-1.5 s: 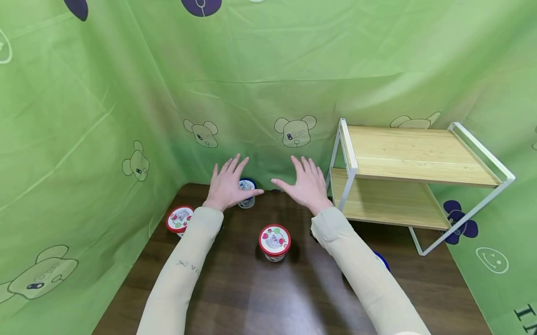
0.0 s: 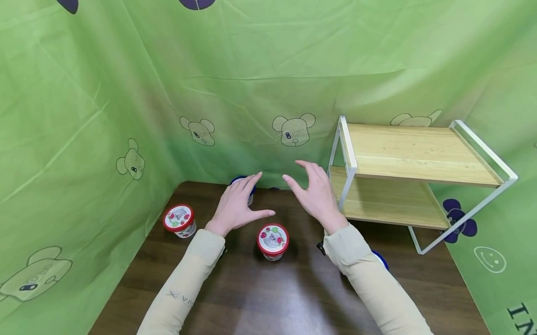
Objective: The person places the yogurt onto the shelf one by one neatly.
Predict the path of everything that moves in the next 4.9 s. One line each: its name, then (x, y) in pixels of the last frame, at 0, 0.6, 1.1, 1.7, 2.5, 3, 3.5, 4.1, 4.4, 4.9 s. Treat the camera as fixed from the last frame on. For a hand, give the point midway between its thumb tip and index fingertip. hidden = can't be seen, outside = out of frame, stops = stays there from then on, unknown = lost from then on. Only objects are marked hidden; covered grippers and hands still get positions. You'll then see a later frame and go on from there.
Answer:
left hand: (272, 192) (277, 213) (278, 226) (281, 238) stops
right hand: (296, 169) (298, 176) (301, 184) (320, 188) (364, 187) (395, 182) (430, 181) (467, 178) (485, 176) (504, 171)

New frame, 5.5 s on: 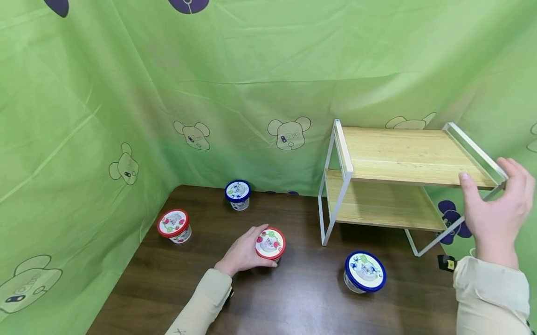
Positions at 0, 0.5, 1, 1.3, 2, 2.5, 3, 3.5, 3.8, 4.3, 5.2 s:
red-lidded strawberry yogurt cup: (270, 246) (270, 246) (270, 246) (270, 246) (273, 243) (274, 239) (275, 240) (278, 240) (282, 240) (289, 241) (304, 245)
left hand: (277, 246) (277, 245) (277, 245) (277, 245) (280, 243) (281, 237) (282, 236) (287, 239) (291, 240) (298, 242) (315, 246)
right hand: (492, 166) (481, 168) (479, 169) (476, 170) (471, 174) stops

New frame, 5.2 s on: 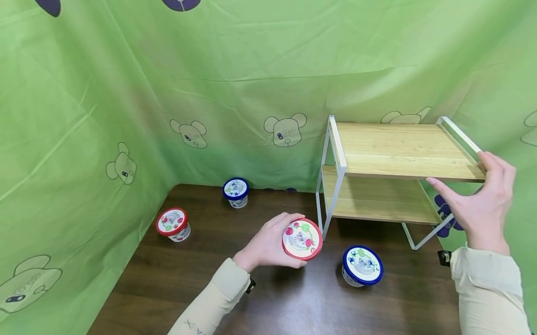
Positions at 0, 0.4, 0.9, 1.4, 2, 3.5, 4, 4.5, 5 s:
red-lidded strawberry yogurt cup: (301, 240) (307, 240) (316, 237) (321, 233) (330, 228) (350, 213) (358, 209) (368, 201) (378, 196)
left hand: (312, 241) (318, 240) (326, 238) (331, 233) (340, 228) (360, 213) (367, 208) (375, 201) (384, 196)

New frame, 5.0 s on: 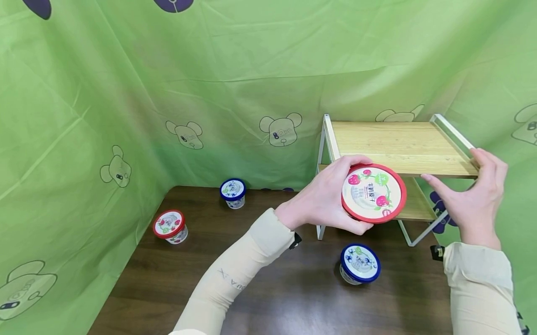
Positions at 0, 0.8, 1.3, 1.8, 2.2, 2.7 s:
red-lidded strawberry yogurt cup: (373, 195) (384, 187) (394, 179) (393, 166) (387, 152) (377, 141)
left hand: (378, 194) (390, 185) (399, 178) (399, 165) (394, 151) (381, 137)

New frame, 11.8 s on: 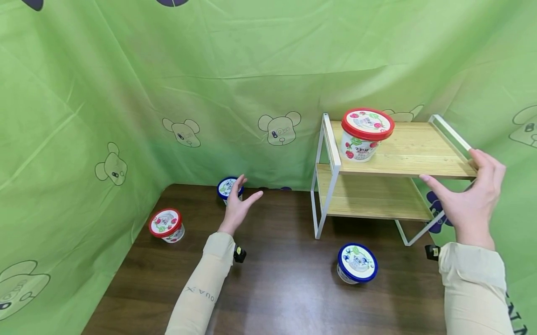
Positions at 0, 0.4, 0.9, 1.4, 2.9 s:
left hand: (256, 182) (251, 181) (246, 176) (242, 171) (235, 184)

